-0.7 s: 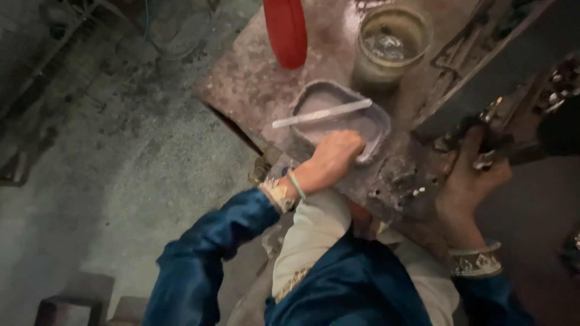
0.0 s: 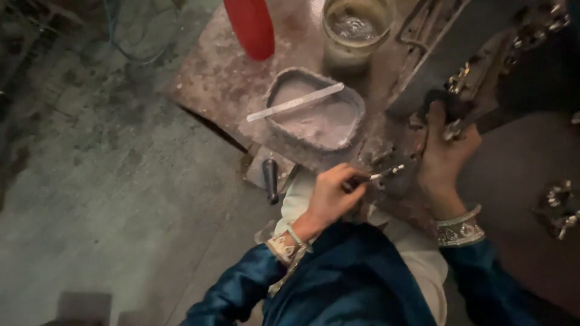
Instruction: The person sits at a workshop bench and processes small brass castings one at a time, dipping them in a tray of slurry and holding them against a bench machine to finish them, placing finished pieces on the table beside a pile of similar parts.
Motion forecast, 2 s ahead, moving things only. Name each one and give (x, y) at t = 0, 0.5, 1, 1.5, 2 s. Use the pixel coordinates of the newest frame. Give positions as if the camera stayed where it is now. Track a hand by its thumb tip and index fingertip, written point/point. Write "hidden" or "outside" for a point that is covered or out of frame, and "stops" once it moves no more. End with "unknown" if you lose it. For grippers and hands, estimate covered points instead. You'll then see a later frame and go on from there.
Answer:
small brass casting: (377, 154) (383, 164) (374, 156) (463, 130) hidden
dark metal tool with shiny brass end: (454, 130) (451, 132) (451, 135) (443, 138) (436, 140)
left hand: (364, 187)/(366, 179) (378, 178)/(379, 160) (375, 167)/(376, 150) (428, 149)/(429, 133) (387, 148)/(406, 128)
right hand: (433, 105)/(433, 119) (431, 110)/(432, 117) (430, 110)/(431, 119) (417, 123)/(423, 121) (414, 129)/(419, 126)

